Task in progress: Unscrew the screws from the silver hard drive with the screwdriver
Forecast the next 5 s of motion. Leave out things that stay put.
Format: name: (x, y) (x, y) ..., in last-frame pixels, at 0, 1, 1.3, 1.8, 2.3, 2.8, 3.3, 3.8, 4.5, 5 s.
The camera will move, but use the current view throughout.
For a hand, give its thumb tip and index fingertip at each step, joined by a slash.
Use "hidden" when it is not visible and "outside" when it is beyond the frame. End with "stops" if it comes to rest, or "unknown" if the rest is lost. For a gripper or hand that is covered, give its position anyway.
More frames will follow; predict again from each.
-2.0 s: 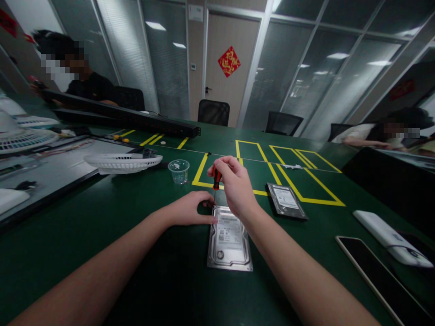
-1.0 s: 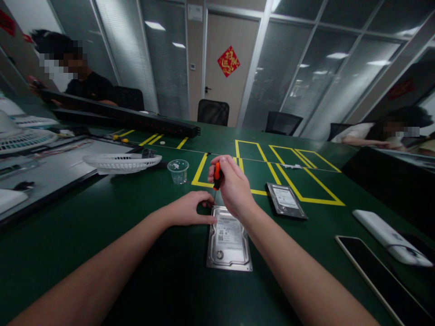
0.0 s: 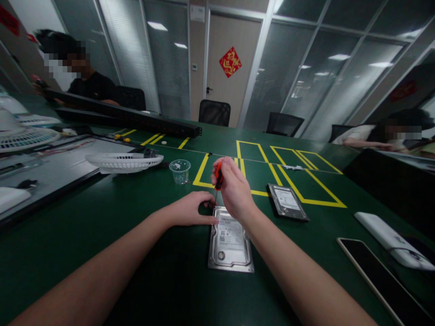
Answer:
right hand: (223, 158)/(217, 167) (221, 159)/(216, 165) (220, 160)/(213, 168) (222, 158)/(217, 166) (220, 159)/(216, 164) (222, 158)/(214, 161) (214, 163)/(209, 162) (219, 160)/(213, 170) (220, 159)/(212, 168) (224, 157)/(217, 165)

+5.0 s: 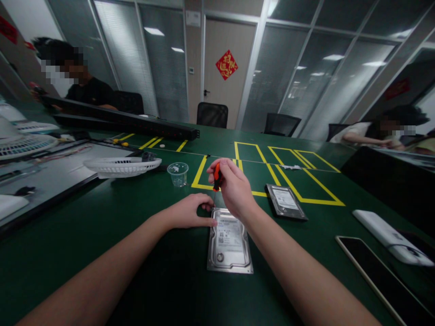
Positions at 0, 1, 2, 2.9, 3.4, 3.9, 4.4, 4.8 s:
right hand: (220, 159)/(214, 167) (213, 164)/(206, 170) (219, 160)/(211, 168) (215, 162)/(208, 173) (218, 161)/(212, 169) (217, 160)/(211, 173) (212, 161)/(213, 173) (214, 161)/(210, 169)

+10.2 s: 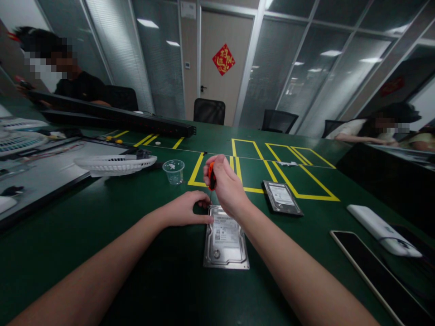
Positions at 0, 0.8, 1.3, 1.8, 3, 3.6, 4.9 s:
right hand: (215, 154)/(209, 165) (207, 160)/(210, 167) (210, 161)/(206, 168) (212, 163)/(208, 175) (212, 157)/(208, 172) (207, 160)/(208, 167) (213, 163)/(209, 171)

